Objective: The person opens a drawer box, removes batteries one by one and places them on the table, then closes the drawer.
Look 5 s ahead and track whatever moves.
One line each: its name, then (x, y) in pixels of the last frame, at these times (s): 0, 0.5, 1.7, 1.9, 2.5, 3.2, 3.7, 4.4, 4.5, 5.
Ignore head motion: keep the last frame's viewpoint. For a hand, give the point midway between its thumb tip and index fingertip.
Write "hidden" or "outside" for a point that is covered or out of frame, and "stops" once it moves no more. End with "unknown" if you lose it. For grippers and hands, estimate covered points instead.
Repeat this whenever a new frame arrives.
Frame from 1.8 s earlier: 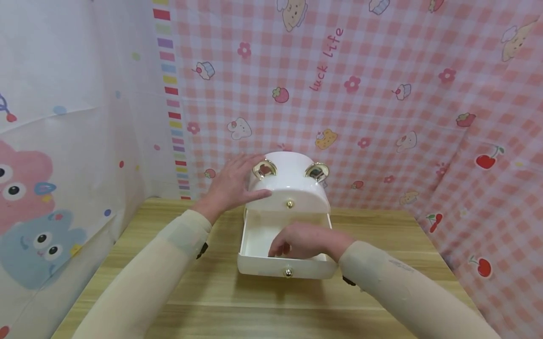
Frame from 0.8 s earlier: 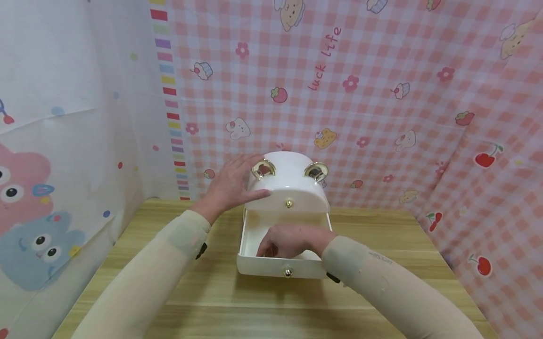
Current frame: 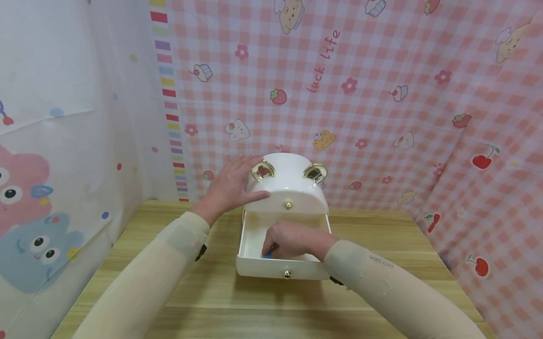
bright blue battery: (267, 255) (263, 250) (276, 252) (278, 251) (290, 240) (320, 225) (342, 222) (367, 234) (367, 237) (362, 249)
right hand: (266, 255) (258, 250) (275, 250) (278, 250) (287, 242) (315, 226) (336, 221) (357, 232) (357, 233) (353, 244)

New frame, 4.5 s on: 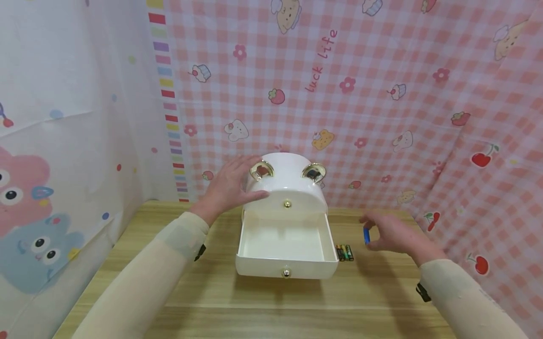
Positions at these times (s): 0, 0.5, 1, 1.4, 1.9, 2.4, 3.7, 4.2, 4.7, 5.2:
bright blue battery: (367, 236) (361, 248) (358, 251) (355, 251) stops
right hand: (356, 232) (353, 244) (351, 246) (348, 247) (347, 247) (347, 248) (342, 245) (336, 253) (308, 288) (286, 281)

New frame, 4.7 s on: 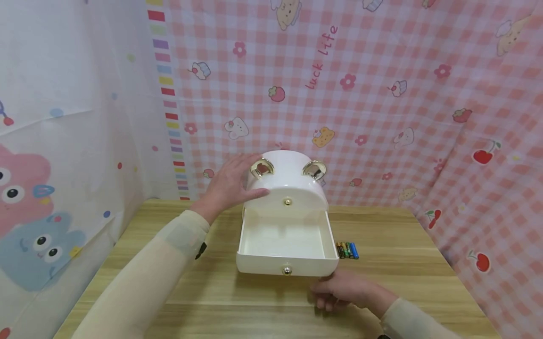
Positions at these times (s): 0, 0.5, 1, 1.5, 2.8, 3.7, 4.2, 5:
white rectangular drawer with gold knob: (287, 254) (287, 254) (287, 252) (287, 240) (287, 224) stops
right hand: (309, 285) (286, 278) (281, 269) (280, 255) (282, 229) (280, 224) (280, 224) (283, 241)

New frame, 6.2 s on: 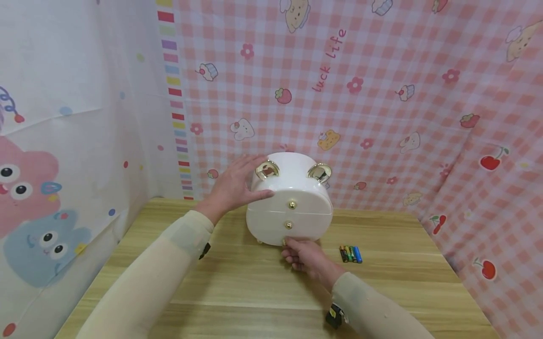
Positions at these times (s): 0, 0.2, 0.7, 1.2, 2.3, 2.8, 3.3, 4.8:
white curved drawer with gold knob: (284, 238) (284, 238) (284, 239) (287, 242) (290, 258) stops
right hand: (282, 239) (282, 240) (282, 240) (281, 246) (282, 274) (283, 281) (282, 289) (283, 262)

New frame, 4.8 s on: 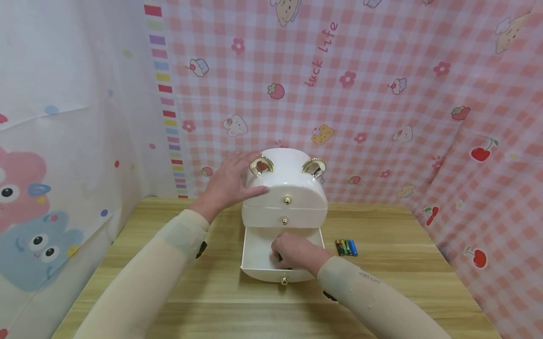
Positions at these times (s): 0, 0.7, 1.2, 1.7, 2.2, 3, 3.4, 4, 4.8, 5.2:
black battery: (280, 256) (303, 248) (363, 243) (361, 246) stops
black and blue battery: (283, 261) (283, 261) (283, 261) (283, 261) (283, 261) (283, 261) (281, 262) (285, 253) (351, 229) (365, 244)
right hand: (279, 259) (298, 247) (354, 238) (352, 242) (349, 243) (292, 256) (279, 260) (284, 256) (341, 229) (358, 240)

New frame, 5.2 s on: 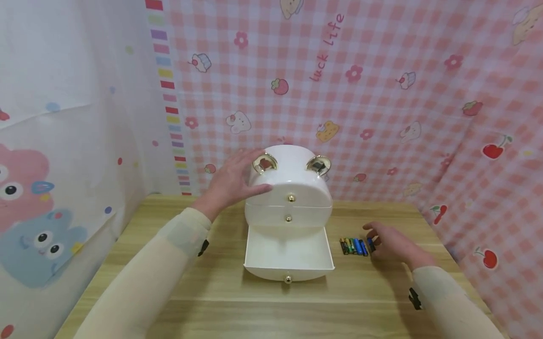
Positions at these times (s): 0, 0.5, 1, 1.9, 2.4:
white curved drawer with gold knob: (288, 255) (288, 255) (288, 255) (286, 252) (286, 240)

